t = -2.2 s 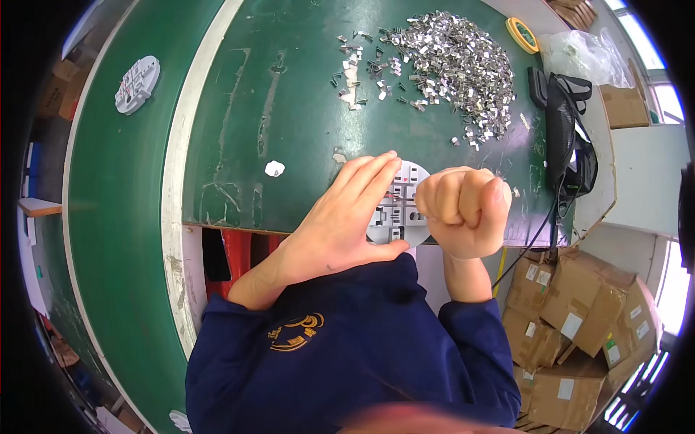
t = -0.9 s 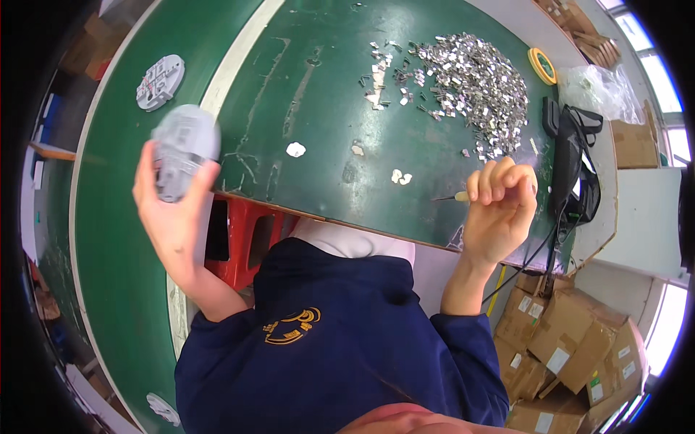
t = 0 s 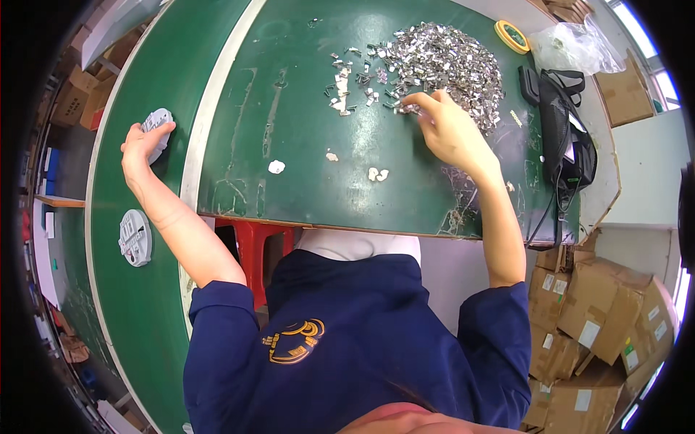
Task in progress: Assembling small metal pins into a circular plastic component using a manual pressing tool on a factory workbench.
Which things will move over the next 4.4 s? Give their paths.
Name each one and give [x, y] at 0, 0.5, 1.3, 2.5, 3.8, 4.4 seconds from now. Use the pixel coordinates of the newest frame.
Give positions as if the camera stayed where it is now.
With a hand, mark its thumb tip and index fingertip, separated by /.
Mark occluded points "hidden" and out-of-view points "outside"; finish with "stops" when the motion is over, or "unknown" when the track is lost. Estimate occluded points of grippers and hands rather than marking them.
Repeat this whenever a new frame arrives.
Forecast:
round grey plastic socket plate: [156, 132] [342, 156] [373, 186] [372, 191] stops
small screwdriver-like pressing tool: [434, 143] [429, 132] [436, 185] [422, 173] [397, 196] [420, 165]
small metal clip: hidden [407, 122] [388, 181] [380, 175] [374, 187] hidden
left hand: [170, 124]/[139, 124] [326, 202]/[340, 114] [363, 197]/[370, 182] [368, 186]/[372, 177] [362, 191]/[361, 181] [378, 229]/[368, 155]
right hand: [423, 115]/[418, 102] [419, 130]/[416, 120] [402, 184]/[400, 177] [395, 179]/[388, 170] [400, 193]/[386, 183] [385, 157]/[404, 175]

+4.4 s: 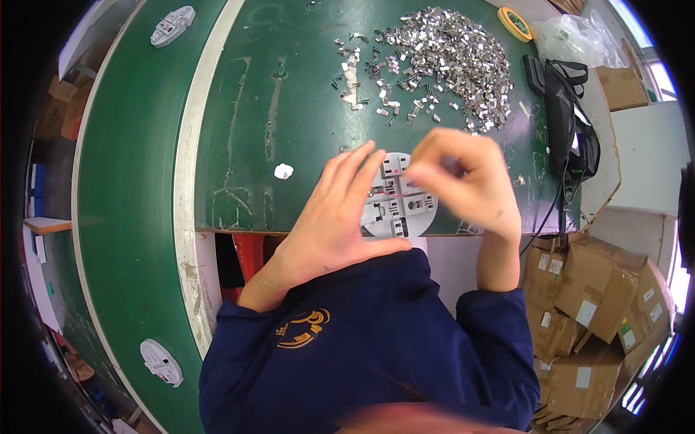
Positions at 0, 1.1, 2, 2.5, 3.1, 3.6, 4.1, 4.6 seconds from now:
small screwdriver-like pressing tool: [450, 166] hidden [459, 123] [444, 144] [484, 195] [464, 216] [463, 211] [454, 206]
small metal clip: hidden hidden [407, 117] [390, 146] [424, 185] [416, 189] [415, 190] [406, 189]
left hand: [395, 229]/[386, 152] [406, 240]/[399, 155] [408, 238]/[396, 154] [397, 192]/[384, 143] [409, 196]/[416, 184] [396, 196]/[404, 187] [399, 198]/[405, 187] [390, 197]/[394, 186]
right hand: [413, 158]/[430, 176] [444, 139]/[469, 181] [423, 122]/[427, 139] [406, 146]/[400, 140] [432, 194]/[432, 185] [426, 192]/[428, 185] [425, 193]/[429, 185] [418, 192]/[419, 185]

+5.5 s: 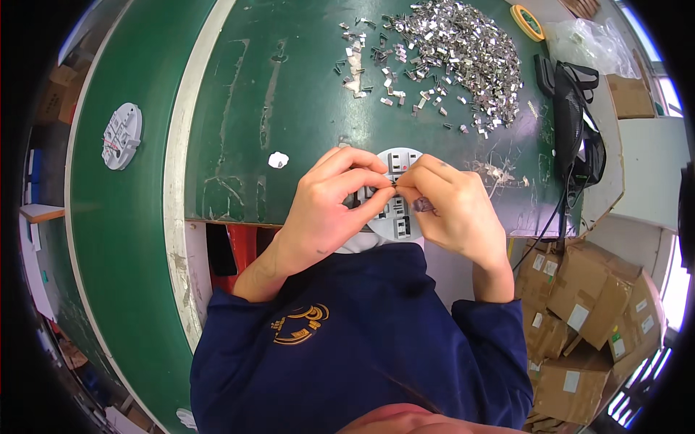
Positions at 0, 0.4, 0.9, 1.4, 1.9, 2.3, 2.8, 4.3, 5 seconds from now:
round grey plastic socket plate: [397, 195] [411, 186] [399, 196] [311, 197] [136, 329] stops
round grey plastic socket plate: [122, 136] [122, 136] [122, 136] [122, 136] [122, 136] [143, 138] [397, 194] [415, 189] [415, 190]
small screwdriver-like pressing tool: [424, 204] [482, 181] [467, 188] [450, 196] [444, 207] [450, 170] [454, 137] [472, 168] [460, 165]
left hand: [383, 193]/[383, 182] [391, 213]/[394, 157] [398, 240]/[401, 147] [333, 224]/[299, 132] [146, 220]/[112, 236] [174, 122]/[122, 125] [375, 241]/[403, 155] [402, 181]/[405, 169] [405, 184]/[406, 174]
right hand: [411, 192]/[406, 188] [443, 165]/[461, 189] [460, 184]/[453, 220] [533, 198]/[502, 228] [494, 181]/[488, 217] [470, 121]/[471, 117] [441, 137]/[440, 120] [431, 173]/[429, 163] [424, 174]/[421, 166]

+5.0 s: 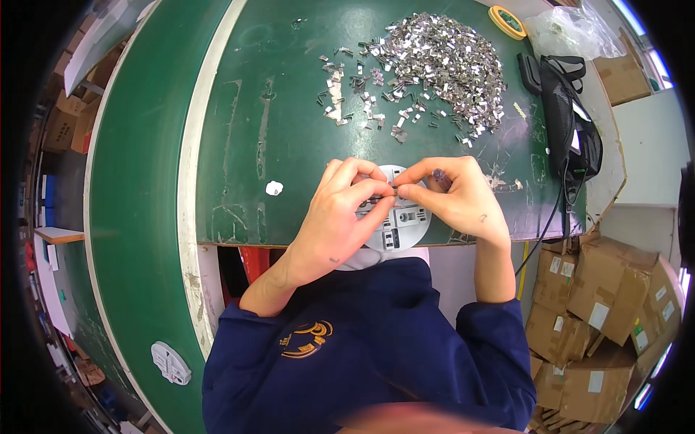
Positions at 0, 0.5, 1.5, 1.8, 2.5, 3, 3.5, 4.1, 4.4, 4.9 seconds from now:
small screwdriver-like pressing tool: [439, 178] [436, 176] [411, 217] [394, 220] [473, 171] [453, 179] [406, 125] [393, 132] [419, 196] [433, 198]
small metal clip: [395, 190] [394, 191] [384, 197] [381, 199] hidden hidden hidden hidden hidden hidden
small metal clip: hidden hidden hidden hidden hidden hidden [364, 125] [368, 127] [367, 193] [381, 198]
left hand: [388, 202]/[387, 193] [387, 204]/[387, 193] [368, 204]/[371, 193] [370, 205]/[372, 194] [399, 256]/[383, 165] [395, 255]/[383, 166] [397, 256]/[382, 166] [361, 196]/[342, 147] [357, 201]/[357, 186] [372, 209]/[374, 200]
right hand: [404, 191]/[402, 183] [401, 189]/[400, 185] [403, 205]/[401, 200] [402, 210]/[400, 202] [456, 141]/[442, 198] [426, 144]/[425, 203] [379, 115]/[389, 121] [376, 135]/[373, 125] [378, 194]/[370, 181] [393, 204]/[389, 194]

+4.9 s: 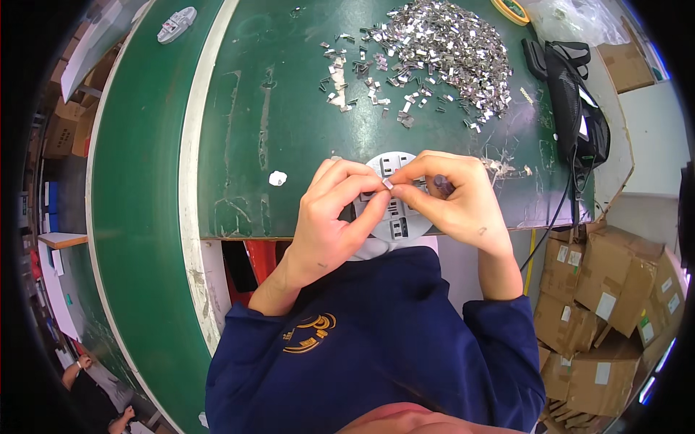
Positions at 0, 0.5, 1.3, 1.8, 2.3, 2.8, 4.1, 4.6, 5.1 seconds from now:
round grey plastic socket plate: [396, 196] [396, 196] [396, 196] [396, 198] [396, 197] [393, 198] [377, 199] [380, 193] [233, 190]
small screwdriver-like pressing tool: [442, 183] [449, 182] [465, 191] [454, 222] [451, 227] [432, 219] [505, 188] [470, 188] [443, 189]
small metal clip: [388, 184] [399, 175] [408, 195] [409, 192] [409, 192] [393, 195] hidden hidden hidden
left hand: [378, 197]/[381, 186] [363, 170]/[364, 155] [394, 202]/[400, 188] [391, 198]/[393, 186] [395, 197]/[394, 189] [379, 199]/[375, 191] [404, 233]/[388, 158] [408, 243]/[395, 154] [306, 211]/[241, 138]
right hand: [401, 190]/[396, 180] [415, 179]/[412, 169] [413, 201]/[408, 190] [418, 198]/[422, 188] [418, 198]/[419, 191] [408, 201]/[410, 192] [436, 178]/[457, 203] [430, 181]/[447, 220] [531, 171]/[504, 209]

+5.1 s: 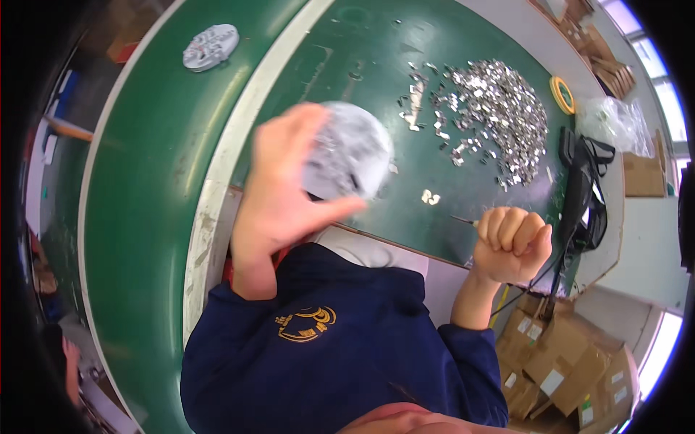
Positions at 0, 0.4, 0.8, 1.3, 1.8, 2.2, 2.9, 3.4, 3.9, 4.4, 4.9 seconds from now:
round grey plastic socket plate: [346, 152] [163, 181] stops
round grey plastic socket plate: [211, 47] [211, 47] [209, 52] [395, 149] [421, 213] stops
small screwdriver-like pressing tool: [476, 224] [477, 227] [481, 200] [483, 172] [490, 175] [463, 180] [479, 231] [482, 231] [474, 232] [478, 230] [476, 220]
small metal clip: hidden hidden hidden hidden hidden [441, 169] [437, 207] [446, 209] [439, 207] stops
left hand: [349, 201]/[325, 110] [227, 91]/[167, 87] [227, 48]/[178, 58] [375, 182]/[361, 95] [404, 258]/[440, 190] [399, 257]/[419, 170] [414, 214]/[424, 198] [416, 218]/[423, 204] [425, 213]/[430, 204] stops
right hand: [548, 231]/[516, 255] [518, 196]/[501, 226] [467, 164]/[470, 152] [456, 166]/[458, 159] [465, 160]/[465, 153] [448, 174]/[451, 163] [451, 219]/[448, 206] [454, 215]/[453, 206] [446, 212]/[450, 207] [448, 209]/[452, 205] [448, 205]/[449, 205]

